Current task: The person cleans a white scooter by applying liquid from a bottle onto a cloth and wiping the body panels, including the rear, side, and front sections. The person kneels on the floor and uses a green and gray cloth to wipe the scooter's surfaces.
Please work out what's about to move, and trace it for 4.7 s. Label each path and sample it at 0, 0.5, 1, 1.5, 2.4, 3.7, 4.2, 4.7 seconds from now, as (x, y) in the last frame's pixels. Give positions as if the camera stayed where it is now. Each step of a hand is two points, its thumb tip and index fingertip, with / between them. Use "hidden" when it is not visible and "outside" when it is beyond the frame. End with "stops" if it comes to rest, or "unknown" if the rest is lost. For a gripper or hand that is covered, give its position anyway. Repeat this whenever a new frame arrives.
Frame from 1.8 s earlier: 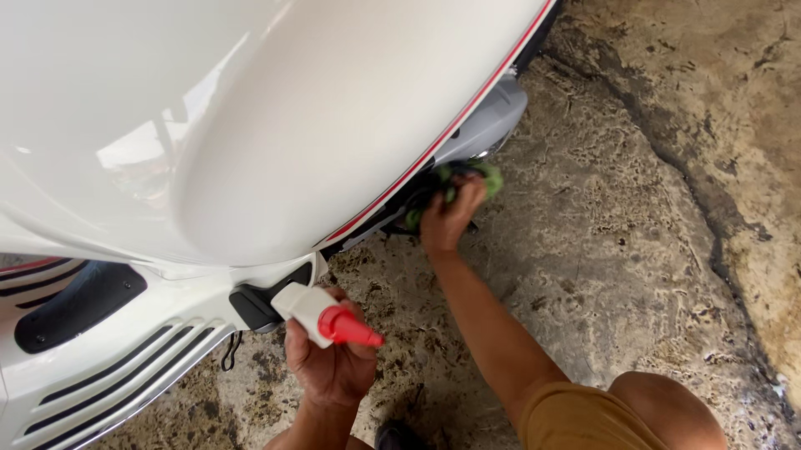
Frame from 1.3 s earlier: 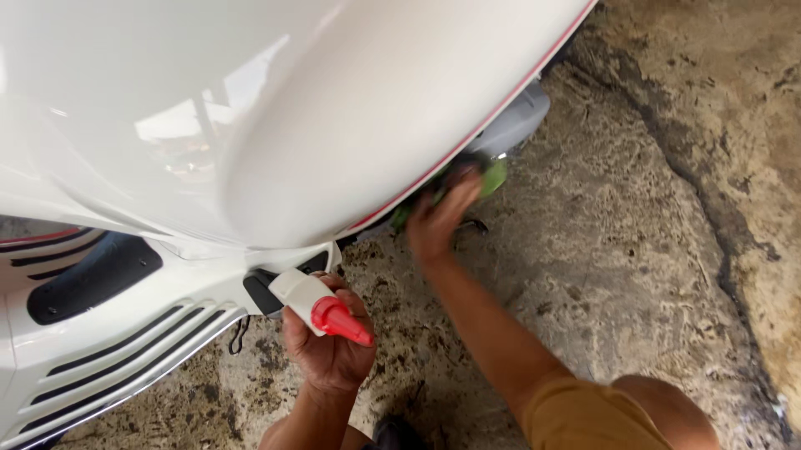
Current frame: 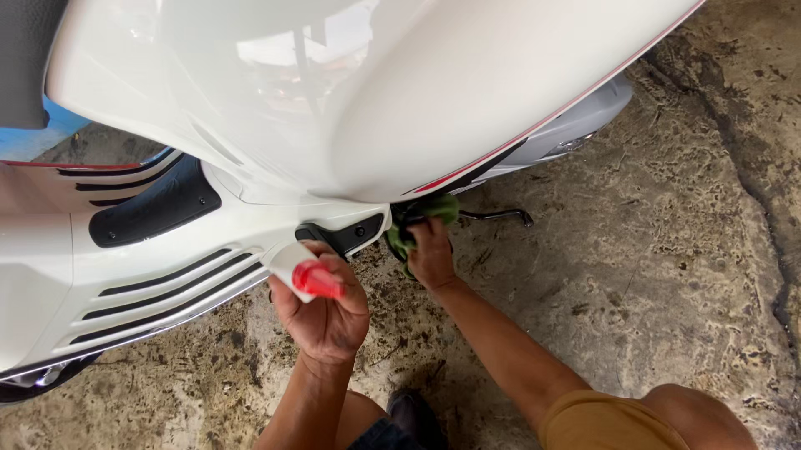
white squeeze bottle with red nozzle: (304, 273) (307, 285) (309, 287) (331, 283) (326, 293) (299, 289) (251, 287) (111, 385)
green and gray cloth: (421, 220) (502, 178) (533, 157) (543, 155) (605, 113) (459, 207) (399, 253) (354, 244)
left hand: (263, 275)/(299, 248) (274, 284)/(307, 251) (281, 291)/(319, 255) (297, 286)/(327, 249) (289, 291)/(331, 258) (262, 292)/(298, 258) (238, 269)/(250, 252) (95, 384)/(108, 339)
right hand: (414, 233)/(413, 211) (478, 183)/(485, 165) (493, 179)/(506, 151) (514, 163)/(543, 143) (571, 122)/(608, 101) (447, 193)/(428, 186) (406, 242)/(410, 225) (344, 289)/(342, 271)

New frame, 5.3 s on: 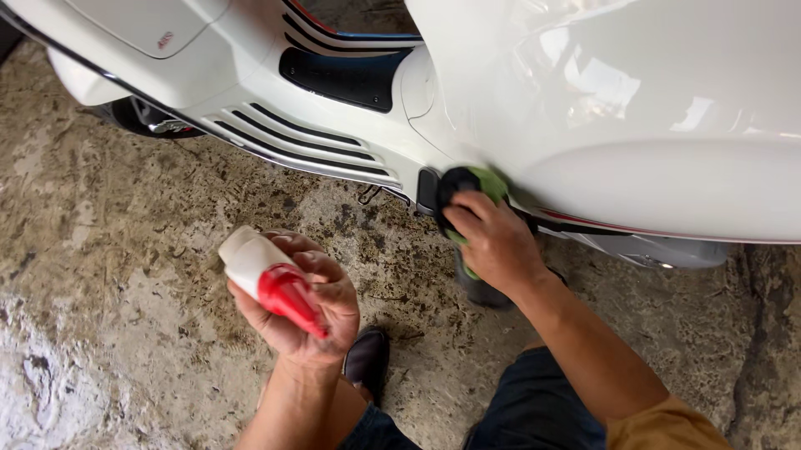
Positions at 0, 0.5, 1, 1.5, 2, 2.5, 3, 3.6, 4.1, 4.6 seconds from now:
white squeeze bottle with red nozzle: (270, 278) (284, 298) (320, 252) (331, 241) (316, 244) (315, 243) (308, 228) (324, 231) (228, 268) (213, 289)
green and gray cloth: (471, 207) (419, 168) (425, 164) (473, 202) (487, 205) (471, 268) (434, 230) (449, 217) (485, 201) (432, 175)
left hand: (228, 277)/(276, 247) (243, 313)/(275, 267) (280, 264)/(304, 227) (283, 254)/(312, 217) (277, 256)/(306, 218) (272, 255)/(303, 221) (268, 237)/(295, 208) (281, 237)/(310, 206) (189, 285)/(218, 249) (172, 306)/(197, 271)
right hand: (459, 236)/(451, 214) (405, 198)/(422, 159) (424, 202)/(439, 188) (471, 223)/(478, 207) (478, 227)/(483, 211) (481, 244)/(479, 238) (451, 189)/(437, 178) (478, 184)/(464, 172) (456, 209)/(462, 197) (405, 195)/(399, 172)

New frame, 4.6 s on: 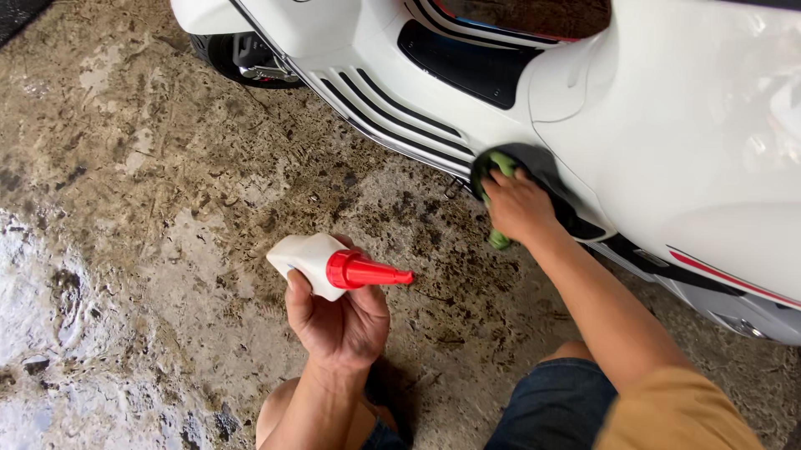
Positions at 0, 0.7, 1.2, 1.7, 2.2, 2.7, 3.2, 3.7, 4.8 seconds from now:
white squeeze bottle with red nozzle: (328, 266) (316, 146) (293, 134) (314, 186) (285, 186) (309, 173) (336, 163) (340, 161) (324, 186)
green and gray cloth: (519, 188) (469, 162) (471, 162) (494, 175) (393, 96) (413, 120) (528, 91) (448, 72) (508, 99)
left hand: (288, 276)/(314, 243) (291, 149)/(313, 135) (274, 137)/(293, 125) (293, 184)/(311, 172) (263, 188)/(280, 175) (285, 176)/(302, 163) (311, 163)/(331, 153) (317, 161)/(336, 150) (302, 185)/(322, 174)
right hand: (486, 202)/(483, 176) (436, 182)/(428, 168) (430, 178)/(421, 163) (475, 188)/(465, 175) (378, 129)/(381, 94) (395, 138)/(396, 107) (511, 117)/(521, 91) (435, 114)/(441, 65) (479, 108)/(484, 77)

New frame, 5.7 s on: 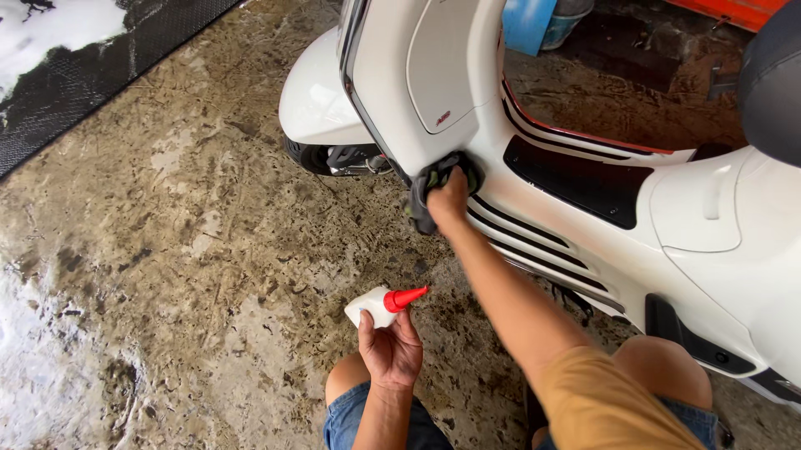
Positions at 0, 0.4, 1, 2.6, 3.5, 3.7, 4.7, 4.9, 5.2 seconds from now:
white squeeze bottle with red nozzle: (380, 305) (387, 295) (397, 295) (358, 300) (346, 228) (330, 223) (288, 191) (295, 195) (282, 191)
green and gray cloth: (443, 188) (466, 193) (486, 210) (372, 70) outside outside outside (481, 60) (418, 169)
left hand: (363, 310)/(376, 292) (367, 301)/(380, 282) (376, 303)/(387, 284) (337, 311)/(343, 290) (321, 239)/(335, 214) (306, 234)/(324, 208) (265, 197)/(291, 172) (270, 198)/(298, 176) (257, 192)/(287, 173)
right hand: (438, 175)/(445, 164) (471, 202)/(453, 181) (489, 221)/(483, 197) (368, 100)/(376, 90) (413, 0)/outside outside (407, 24)/(426, 18) (387, 72)/(405, 84) (390, 147)/(408, 157)

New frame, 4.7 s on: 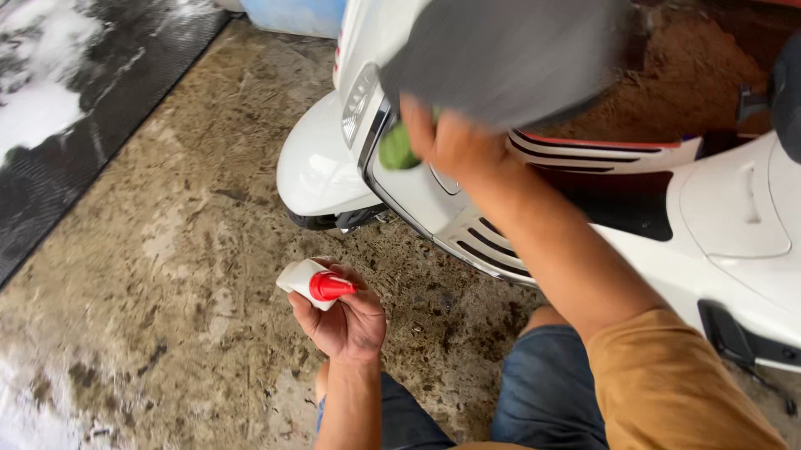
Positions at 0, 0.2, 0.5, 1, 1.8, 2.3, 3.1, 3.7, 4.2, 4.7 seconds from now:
white squeeze bottle with red nozzle: (314, 285) (320, 284) (306, 284) (298, 279) (401, 282) (410, 258) (330, 262) (281, 282) (256, 294) (254, 292)
green and gray cloth: (501, 65) (483, 111) (434, 220) (394, 227) (450, 312) (483, 303) (426, 163) (422, 194) (425, 155) (557, 47)
left hand: (293, 299)/(312, 264) (296, 295)/(319, 263) (281, 292)/(306, 263) (273, 290)/(303, 260) (375, 278)/(411, 266) (383, 253)/(446, 241) (304, 268)/(334, 231) (251, 288)/(286, 252) (224, 305)/(251, 272) (224, 302)/(254, 262)
right hand: (413, 105)/(428, 91) (389, 141)/(407, 145) (401, 206)/(419, 210) (368, 210)/(373, 216) (468, 301)/(473, 274) (511, 292)/(502, 270) (383, 182)/(444, 143) (378, 202)/(391, 168) (396, 162)/(433, 130) (535, 19)/outside

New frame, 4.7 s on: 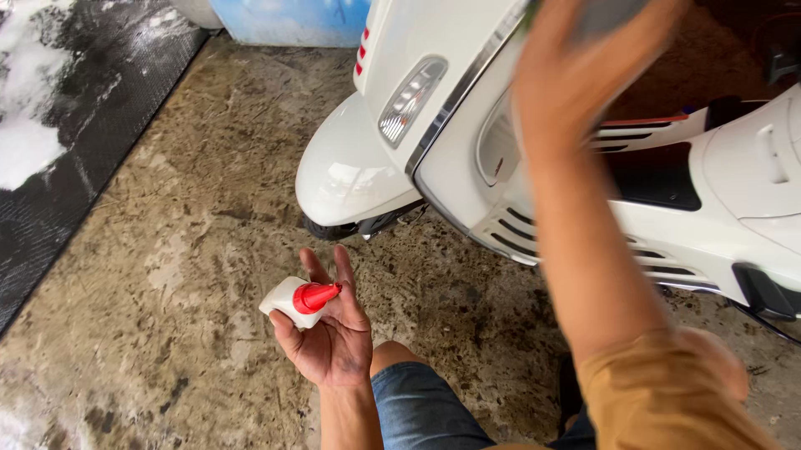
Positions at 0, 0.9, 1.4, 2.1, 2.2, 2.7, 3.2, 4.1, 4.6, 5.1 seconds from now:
white squeeze bottle with red nozzle: (299, 301) (330, 292) (356, 288) (434, 302) (453, 315) (420, 282) (442, 313) (423, 297) (466, 295) (501, 265)
green and gray cloth: (598, 18) (482, 228) (529, 249) (505, 313) (500, 310) (474, 307) (504, 294) (474, 291) (480, 347) (462, 323)
left hand: (271, 314)/(294, 270) (302, 305)/(323, 267) (326, 298)/(347, 261) (412, 304)/(455, 273) (429, 305)/(458, 287) (396, 285)/(414, 268) (421, 314)/(454, 292) (400, 299)/(427, 281) (454, 290)/(469, 288) (445, 318)/(445, 284)
right hand: outside (450, 235)/(453, 208) (552, 267)/(542, 263) (499, 316)/(503, 293) (489, 295)/(503, 267) (500, 292)/(494, 275) (510, 261)/(506, 248) (509, 337)/(512, 290) (477, 326)/(483, 290) (509, 271)/(487, 267)

